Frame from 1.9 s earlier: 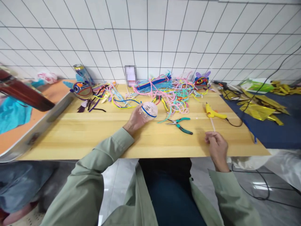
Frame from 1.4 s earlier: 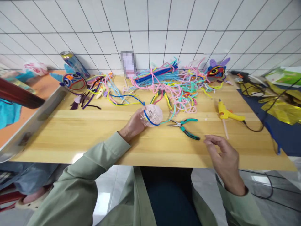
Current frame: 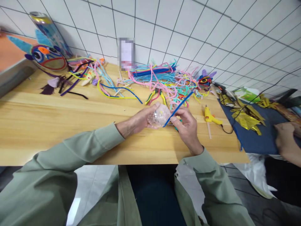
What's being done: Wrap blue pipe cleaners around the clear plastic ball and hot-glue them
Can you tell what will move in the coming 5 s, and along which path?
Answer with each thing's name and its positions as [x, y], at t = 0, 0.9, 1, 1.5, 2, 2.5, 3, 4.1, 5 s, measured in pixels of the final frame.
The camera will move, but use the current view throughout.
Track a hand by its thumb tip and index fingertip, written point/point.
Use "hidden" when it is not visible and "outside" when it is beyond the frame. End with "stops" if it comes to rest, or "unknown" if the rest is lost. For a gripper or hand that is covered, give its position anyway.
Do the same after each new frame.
clear plastic ball half covered in pink: [159, 116] [162, 121] [161, 119] [162, 117] [162, 115] [162, 116] [162, 117] [159, 116] [159, 109]
blue pipe cleaner: [177, 109] [167, 117] [168, 116] [166, 114] [170, 113] [169, 111] [167, 112] [169, 115] [168, 104]
yellow hot glue gun: [210, 117] [210, 117] [210, 117] [210, 117] [210, 117] [210, 117] [210, 117] [209, 117] [217, 108]
left hand: [159, 101]/[166, 111] [165, 116]/[163, 114] [166, 123]/[164, 113] [166, 129]/[162, 108] [165, 127]/[160, 107] [164, 129]/[161, 106] [162, 130]/[162, 108] [160, 127]/[161, 106] [162, 120]/[158, 99]
right hand: [170, 117]/[171, 116] [165, 112]/[167, 116] [165, 111]/[167, 115] [164, 108]/[165, 113] [171, 109]/[169, 116] [172, 105]/[169, 112] [169, 105]/[167, 112] [214, 122]/[210, 116] [206, 114]/[202, 112]

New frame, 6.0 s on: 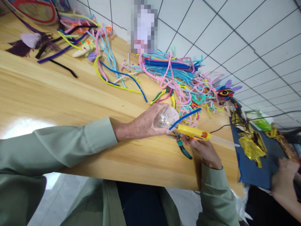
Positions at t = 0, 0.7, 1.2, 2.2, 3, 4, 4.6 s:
right hand: [189, 140]/[182, 135] [190, 138]/[184, 139] [189, 139]/[187, 142] [190, 138]/[183, 138] [188, 138]/[182, 136] [188, 137]/[181, 134] [189, 136]/[184, 141]

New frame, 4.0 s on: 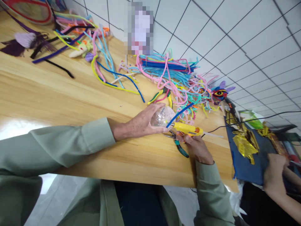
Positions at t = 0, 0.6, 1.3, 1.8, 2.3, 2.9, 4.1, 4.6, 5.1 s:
clear plastic ball half covered in pink: [164, 118] [164, 118] [163, 118] [162, 116] [162, 119] [162, 120] [165, 122] [165, 125] [165, 122]
blue pipe cleaner: [179, 114] [179, 113] [179, 114] [176, 112] [173, 115] [177, 119] [172, 122] [171, 125] [165, 122]
yellow hot glue gun: [187, 129] [187, 128] [188, 128] [187, 127] [219, 127] [216, 133] stops
left hand: [166, 132]/[168, 106] [166, 132]/[168, 107] [167, 132]/[169, 107] [165, 130]/[167, 105] [162, 130]/[163, 107] [164, 133]/[168, 110] [162, 135]/[172, 113] [159, 137]/[173, 113] [161, 138]/[168, 108]
right hand: [184, 136]/[178, 133] [185, 135]/[180, 140] [186, 134]/[177, 133] [185, 133]/[177, 134] [215, 130]/[213, 127] [174, 125]/[175, 124] [166, 120]/[176, 110] [169, 121]/[168, 112] [159, 129]/[166, 111]

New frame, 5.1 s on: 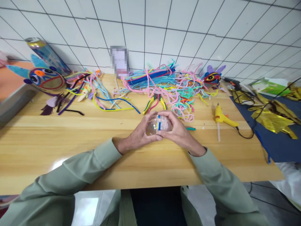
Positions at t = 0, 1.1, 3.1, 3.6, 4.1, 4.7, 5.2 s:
clear plastic ball half covered in pink: [159, 125] [158, 126] [157, 126] [154, 119] [150, 117] [158, 129] [159, 133]
blue pipe cleaner: [159, 124] [160, 123] [158, 126] [154, 122] [151, 117] [158, 126] [160, 130]
left hand: [161, 140]/[158, 112] [160, 137]/[161, 115] [160, 133]/[160, 116] [152, 116]/[150, 110] [144, 106]/[151, 107] [153, 115]/[158, 116] [157, 120]/[163, 121]
right hand: [155, 133]/[158, 115] [156, 130]/[158, 115] [160, 126]/[159, 112] unknown

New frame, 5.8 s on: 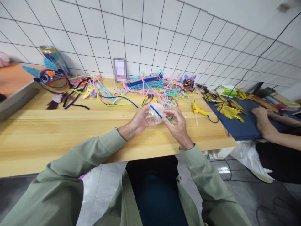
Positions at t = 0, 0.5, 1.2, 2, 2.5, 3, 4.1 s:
clear plastic ball half covered in pink: [155, 114] [152, 111] [150, 110] stops
blue pipe cleaner: [156, 112] [152, 108] [150, 107] [150, 110] [146, 110] [145, 108] [147, 111]
left hand: [151, 103]/[157, 107] [150, 101]/[153, 103] [148, 102]/[153, 105] [145, 103]/[152, 103] [140, 105]/[149, 104] [141, 103]/[148, 104] [143, 103]/[144, 105]
right hand: [163, 117]/[162, 113] [158, 112]/[155, 109] [156, 109]/[152, 109] [160, 106]/[158, 104] [156, 107]/[154, 103] [157, 106]/[154, 103] [153, 111]/[150, 104]

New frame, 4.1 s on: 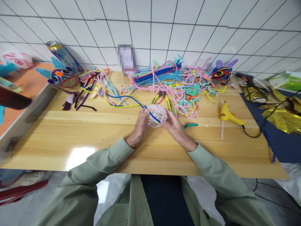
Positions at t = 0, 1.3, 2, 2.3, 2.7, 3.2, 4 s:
clear plastic ball half covered in pink: [156, 116] [159, 117] [160, 120] [161, 120] [163, 123] stops
blue pipe cleaner: [154, 117] [158, 116] [159, 119] [160, 120] stops
left hand: [150, 108]/[152, 108] [160, 123]/[155, 108] [160, 125]/[159, 111] [162, 127]/[159, 112] [168, 139]/[156, 108] [168, 134]/[161, 111] [156, 121]/[160, 112]
right hand: [160, 122]/[158, 109] [160, 125]/[161, 112] [160, 127]/[161, 111] [161, 129]/[163, 111] [165, 138]/[166, 111] [164, 133]/[164, 112] [168, 134]/[164, 112]

